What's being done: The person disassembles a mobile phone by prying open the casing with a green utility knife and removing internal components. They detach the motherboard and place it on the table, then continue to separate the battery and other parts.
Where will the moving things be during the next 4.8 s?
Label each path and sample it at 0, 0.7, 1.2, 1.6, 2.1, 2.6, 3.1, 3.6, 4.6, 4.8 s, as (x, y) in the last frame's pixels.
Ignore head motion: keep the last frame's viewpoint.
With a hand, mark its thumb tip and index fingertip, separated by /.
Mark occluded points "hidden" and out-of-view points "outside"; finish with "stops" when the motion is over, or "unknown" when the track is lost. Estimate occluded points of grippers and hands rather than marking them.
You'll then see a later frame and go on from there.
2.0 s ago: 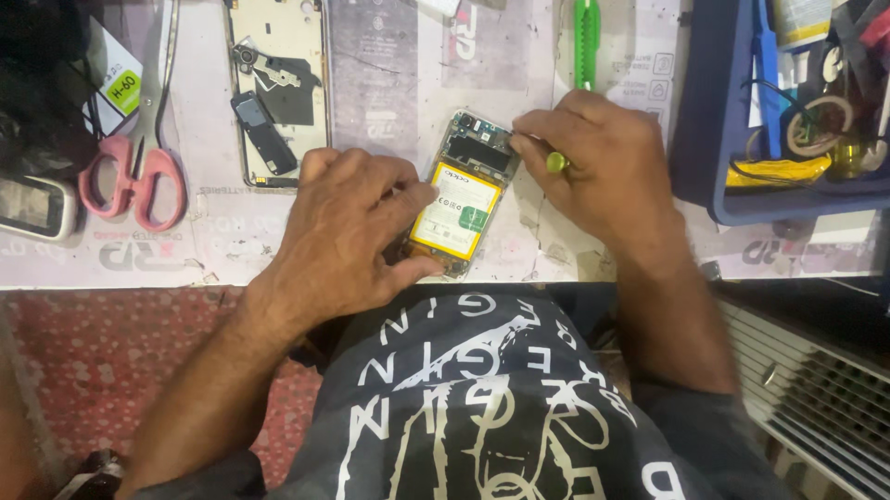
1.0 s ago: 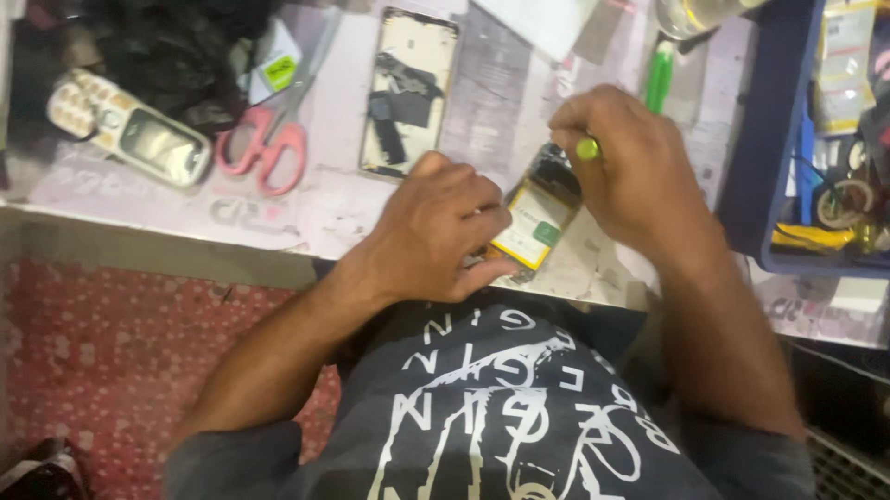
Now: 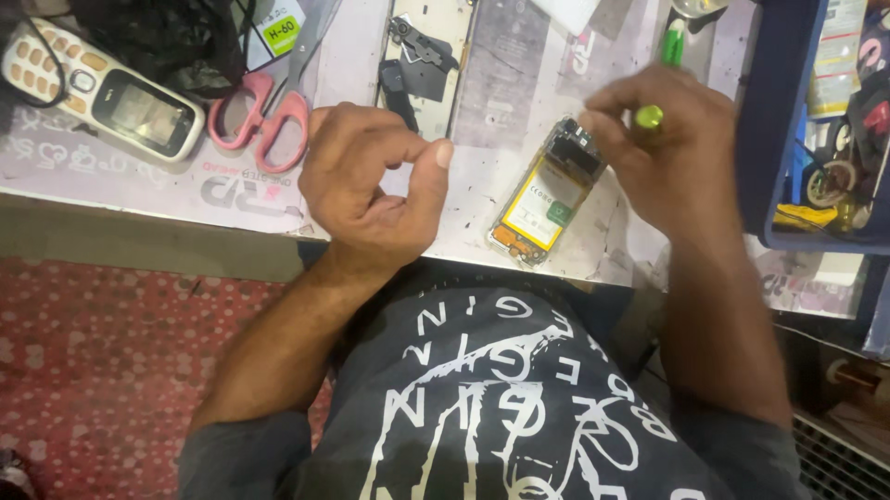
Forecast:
opened smartphone with yellow-edged battery: (549, 193) (548, 196) (567, 195) (567, 196) (571, 194) (563, 194) (567, 190) (585, 178) (591, 166) (567, 161)
small yellow-green screwdriver: (649, 121) (635, 187) (658, 165) (682, 163) (660, 183) (648, 172) (668, 165) (715, 151) (756, 174) (750, 189)
left hand: (440, 145)/(423, 153) (499, 269)/(523, 206) (508, 264)/(533, 203) (515, 187)/(494, 143) (514, 249)/(520, 201) (514, 258)/(523, 204) (519, 257)/(530, 191) (562, 165)/(578, 98) (580, 169)/(607, 130) (560, 162)/(582, 121)
right hand: (585, 109)/(590, 105) (597, 197)/(609, 154) (646, 168)/(652, 141) (659, 159)/(665, 150) (623, 173)/(636, 150) (614, 168)/(619, 149) (611, 170)/(616, 140) (649, 157)/(653, 127) (700, 159)/(682, 154) (681, 183)/(669, 174)

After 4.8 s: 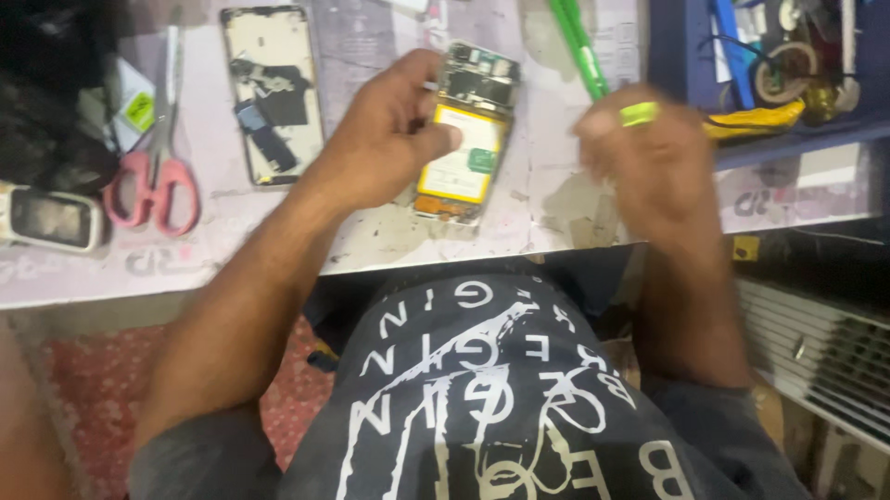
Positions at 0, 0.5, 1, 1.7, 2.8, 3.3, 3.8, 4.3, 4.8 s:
small yellow-green screwdriver: (638, 115) (568, 117) stops
green utility knife: (576, 39) (572, 24) (717, 100) (647, 118) (637, 100) (660, 94) (655, 105) (652, 96) (638, 108)
left hand: (457, 138)/(466, 89) (451, 129)/(457, 72) (454, 124)/(462, 72) (462, 129)/(482, 86) stops
right hand: (579, 127)/(569, 119) (583, 86)/(591, 45) (644, 100)/(672, 75) (599, 129)/(608, 100) (592, 105)/(602, 88) (615, 103)/(624, 84) (607, 109)/(620, 85) (613, 100)/(617, 91) (598, 119)/(609, 96)

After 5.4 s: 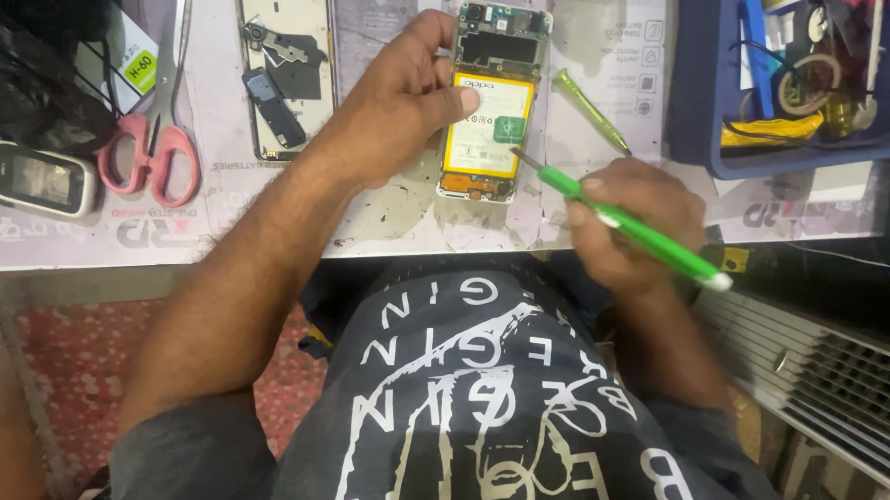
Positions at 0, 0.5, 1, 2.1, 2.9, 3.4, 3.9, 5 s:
opened smartphone with yellow-edged battery: (492, 101) (491, 89) (488, 89) (495, 99) (487, 84) (485, 83) (485, 93) (479, 117)
green utility knife: (626, 224) (555, 227) (561, 259) (566, 223) (523, 251) (525, 248) (694, 193) (633, 201)
left hand: (476, 97)/(482, 52) (478, 87)/(481, 40) (474, 87)/(476, 52) (481, 101)/(501, 37) (474, 79)/(478, 47) (475, 78)/(479, 45) (478, 78)/(493, 42) (419, 5)/(530, 69)
right hand: (576, 196)/(592, 182) (535, 206)/(535, 203) (534, 233)/(533, 231) (523, 212)/(517, 189) (508, 233)/(499, 229) (511, 233)/(503, 228) (657, 190)/(669, 168) (584, 157)/(610, 140)

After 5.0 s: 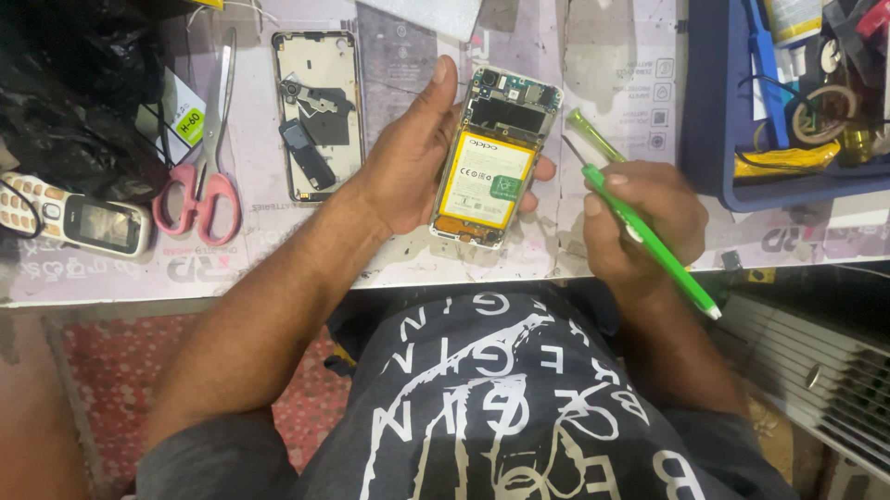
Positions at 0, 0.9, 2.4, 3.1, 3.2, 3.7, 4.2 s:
opened smartphone with yellow-edged battery: (495, 157) (499, 162) (485, 166) (488, 169) stops
green utility knife: (645, 235) (649, 235) (636, 229) (671, 247) (658, 245) (660, 253) (670, 261)
left hand: (438, 62)/(543, 110) (446, 68)/(549, 118) (499, 174)/(520, 149) (497, 190)/(521, 161) (496, 190)/(521, 161) (495, 192)/(516, 168) (503, 198)/(519, 174)
right hand: (597, 191)/(621, 178) (601, 193)/(626, 179) (589, 183)/(617, 174) (628, 217)/(644, 179) (611, 213)/(629, 181) (613, 222)/(622, 182) (622, 235)/(613, 187)

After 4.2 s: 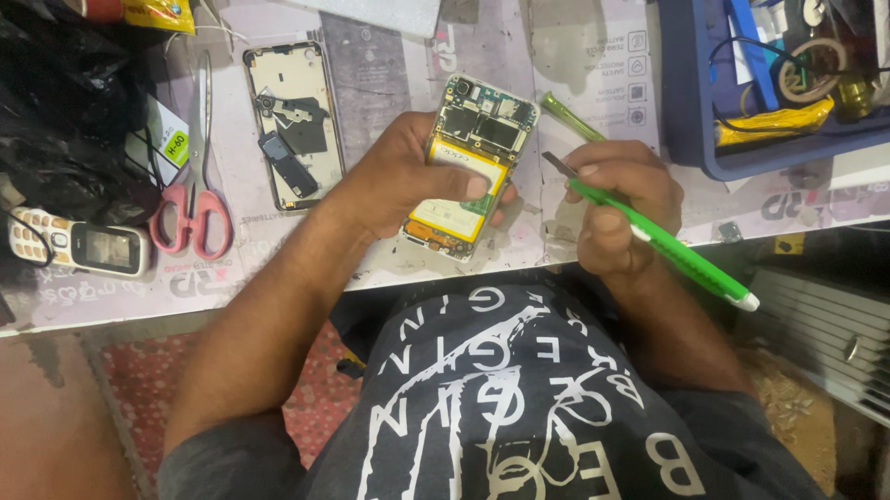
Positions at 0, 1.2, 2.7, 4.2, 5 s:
opened smartphone with yellow-edged battery: (470, 167) (484, 167) (477, 164) (478, 147) (480, 143)
green utility knife: (656, 237) (617, 218) (654, 216) (681, 206) (681, 209)
left hand: (482, 189)/(499, 164) (491, 185)/(510, 157) (481, 182)/(509, 146) (484, 163)/(499, 108) (485, 160)/(501, 109)
right hand: (603, 215)/(594, 168) (543, 190)/(568, 172) (584, 187)/(609, 165) (617, 178)/(645, 155) (618, 179)/(644, 159)

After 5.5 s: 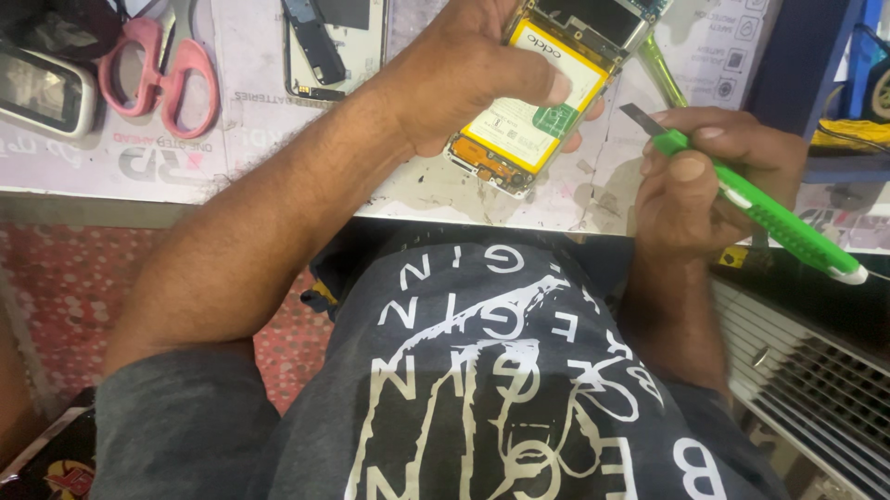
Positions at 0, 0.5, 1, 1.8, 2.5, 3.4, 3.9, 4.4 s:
opened smartphone with yellow-edged battery: (552, 72) (551, 70) (548, 68) (550, 71) (533, 120) (537, 127) (530, 124) (538, 123)
green utility knife: (751, 199) (751, 200) (749, 203) (741, 202) (770, 199) (749, 186) (759, 162) (783, 122)
left hand: (559, 94)/(591, 45) (558, 94)/(589, 46) (556, 85)/(588, 51) (545, 94)/(582, 53) (530, 143)/(569, 120) (525, 153)/(574, 142) (524, 150)/(572, 132) (526, 145)/(579, 128)
right hand: (698, 153)/(724, 136) (697, 156)/(727, 138) (695, 158)/(725, 140) (682, 159)/(706, 146) (679, 131)/(733, 122) (642, 114)/(693, 107) (640, 107)/(685, 93) (666, 82)/(696, 71)

